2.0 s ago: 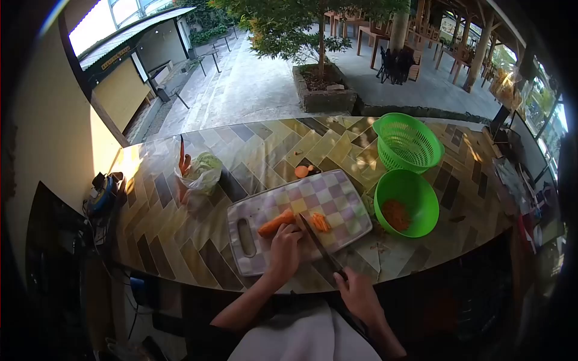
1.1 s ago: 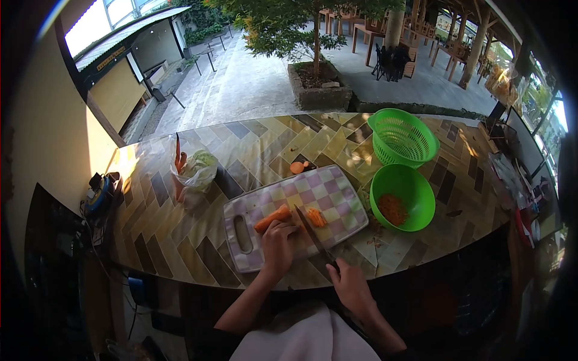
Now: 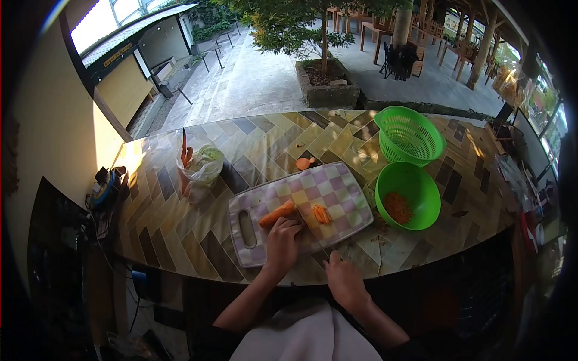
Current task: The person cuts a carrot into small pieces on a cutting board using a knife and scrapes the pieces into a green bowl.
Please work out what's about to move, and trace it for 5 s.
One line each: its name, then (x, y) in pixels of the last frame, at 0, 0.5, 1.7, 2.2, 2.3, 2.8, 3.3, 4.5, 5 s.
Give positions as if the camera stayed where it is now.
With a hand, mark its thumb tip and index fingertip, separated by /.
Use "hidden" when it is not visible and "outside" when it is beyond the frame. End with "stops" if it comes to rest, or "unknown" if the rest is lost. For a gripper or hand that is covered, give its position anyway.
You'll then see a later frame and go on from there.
kitchen knife with black handle: (314, 239) (315, 238) (310, 237) (313, 234) (312, 235) (308, 240) (313, 234) (319, 233) (349, 223)
left hand: (298, 234)/(303, 223) (298, 230)/(299, 224) (294, 231)/(298, 224) (294, 230)/(292, 223) (297, 228)/(289, 221) (295, 227)/(287, 222) (296, 228)/(291, 225) (298, 225)/(298, 219) (313, 218)/(327, 212)
right hand: (324, 262)/(334, 264) (325, 263)/(336, 267) (318, 266)/(329, 270) (322, 260)/(332, 265) (321, 262)/(331, 269) (316, 267)/(326, 273) (322, 257)/(333, 263) (331, 260)/(342, 265) (355, 253)/(363, 262)

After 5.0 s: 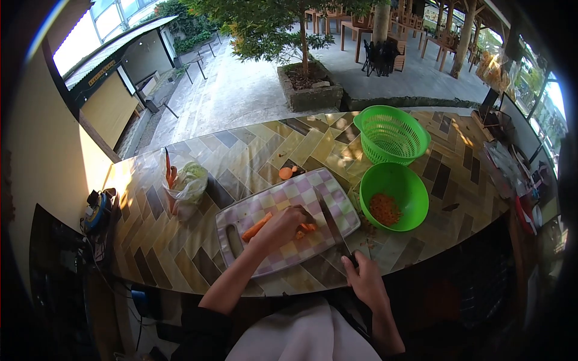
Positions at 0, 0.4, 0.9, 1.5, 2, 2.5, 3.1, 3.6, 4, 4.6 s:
kitchen knife with black handle: (335, 230) (336, 234) (337, 236) (322, 240) (328, 241) (325, 244) (316, 240) (308, 253) stops
bunch of thin carrot sticks: (307, 227) (307, 224) (305, 221) (287, 232) (296, 222) (277, 218) (281, 238) (283, 242) stops
left hand: (298, 228)/(312, 221) (303, 226)/(312, 222) (307, 226)/(312, 220) (281, 236)/(285, 229) (298, 229)/(297, 228) (286, 219)/(291, 209) (281, 245)/(283, 234) (275, 251)/(274, 239) (280, 248)/(280, 237) (279, 246)/(281, 238)
right hand: (343, 259)/(352, 268) (345, 262)/(356, 272) (345, 264)/(355, 274) (335, 267)/(344, 275) (338, 269)/(349, 278) (339, 270)/(348, 275) (328, 264)/(339, 268) (322, 278)/(332, 277) stops

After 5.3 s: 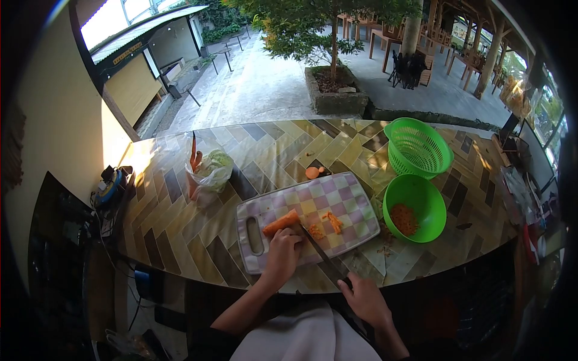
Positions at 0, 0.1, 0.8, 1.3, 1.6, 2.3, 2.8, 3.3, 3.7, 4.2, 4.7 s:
kitchen knife with black handle: (325, 257) (325, 258) (326, 258) (336, 264) (333, 262) (333, 259) (334, 261) (331, 259) stops
left hand: (299, 244)/(303, 239) (300, 245)/(304, 239) (299, 247)/(302, 237) (304, 246)/(303, 238) (300, 246)/(301, 237) (300, 245)/(301, 237) (303, 247)/(302, 239) (301, 248)/(300, 241) (301, 250)/(301, 241) (299, 244)/(289, 239) (297, 245)/(290, 242)
right hand: (339, 281)/(350, 285) (338, 282)/(349, 285) (339, 281)/(349, 281) (354, 287)/(363, 286) (351, 286)/(361, 285) (351, 281)/(362, 280) (353, 282)/(363, 281) (352, 281)/(363, 277) (350, 278)/(360, 274) (353, 281)/(364, 278) (350, 276)/(360, 273)

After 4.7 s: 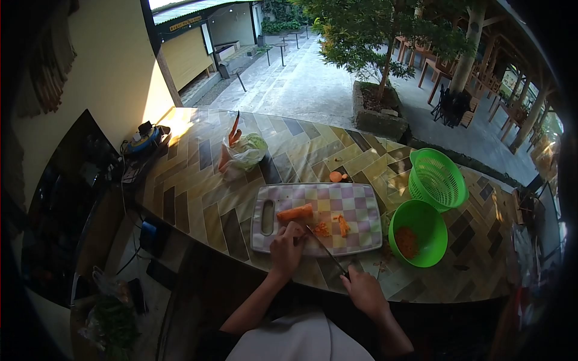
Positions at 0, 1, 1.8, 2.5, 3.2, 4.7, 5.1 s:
kitchen knife with black handle: (330, 254) (349, 257) (367, 248) (376, 262) (358, 244) (323, 260) (322, 254)
bunch of thin carrot sticks: (302, 237) (326, 230) stops
left hand: (304, 236)/(299, 231) (338, 236)/(341, 227) (332, 214)/(338, 209) (330, 217)/(333, 216) (307, 231)/(308, 224) (294, 240)/(295, 233) (293, 238)/(297, 233)
right hand: (342, 278)/(352, 278) (361, 283)/(371, 277) (374, 281)/(384, 279) (373, 283)/(381, 285) (369, 273)/(374, 275) (335, 287)/(345, 285) (335, 280)/(344, 280)

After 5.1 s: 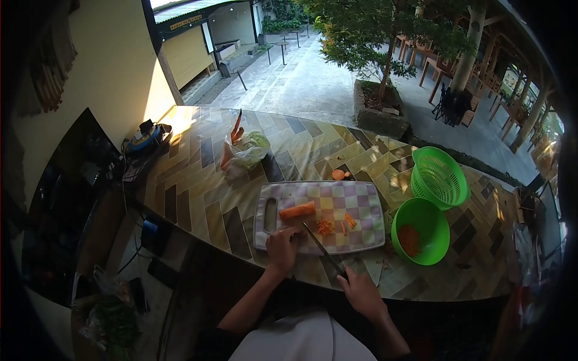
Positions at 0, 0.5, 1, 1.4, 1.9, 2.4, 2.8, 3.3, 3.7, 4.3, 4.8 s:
kitchen knife with black handle: (325, 252) (327, 255) (329, 252) (325, 256) (328, 250) (360, 245) (374, 244) (374, 246) (375, 245) (356, 248) (342, 249)
small bunch of thin carrot sticks: (350, 220) (350, 220) (350, 220) (350, 220) (350, 220) (350, 220) (350, 220) (350, 220) (350, 216) (325, 212) (302, 235)
left hand: (296, 236)/(300, 231) (296, 235)/(299, 231) (299, 243)/(302, 234) (298, 237)/(288, 228) (299, 237)/(293, 232) (319, 221)/(321, 218) (338, 229)/(340, 227) (349, 220)/(355, 214) (343, 220)/(352, 218) (323, 217)/(326, 211) (302, 236)/(303, 231)
right hand: (339, 278)/(347, 278) (344, 279)/(354, 278) (344, 276)/(355, 278) (343, 280)/(353, 278) (343, 276)/(353, 275) (368, 275)/(377, 272) (375, 274)/(383, 274) (375, 274)/(382, 276) (376, 273)/(383, 276) (365, 279)/(371, 281) (353, 273)/(360, 276)

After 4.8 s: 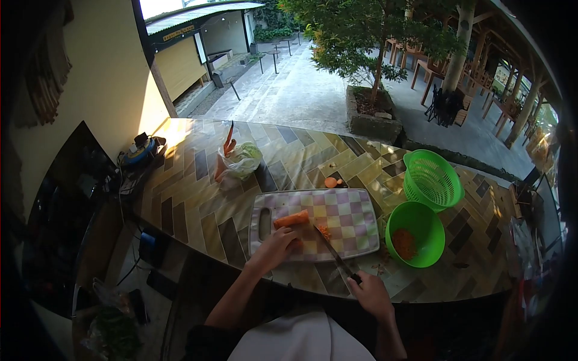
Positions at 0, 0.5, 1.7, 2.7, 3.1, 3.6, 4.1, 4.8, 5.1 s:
kitchen knife with black handle: (336, 255) (333, 255) (317, 260) (319, 259) (316, 262) stops
right hand: (348, 279)/(355, 281) (345, 282)/(351, 282) (327, 286)/(335, 287) stops

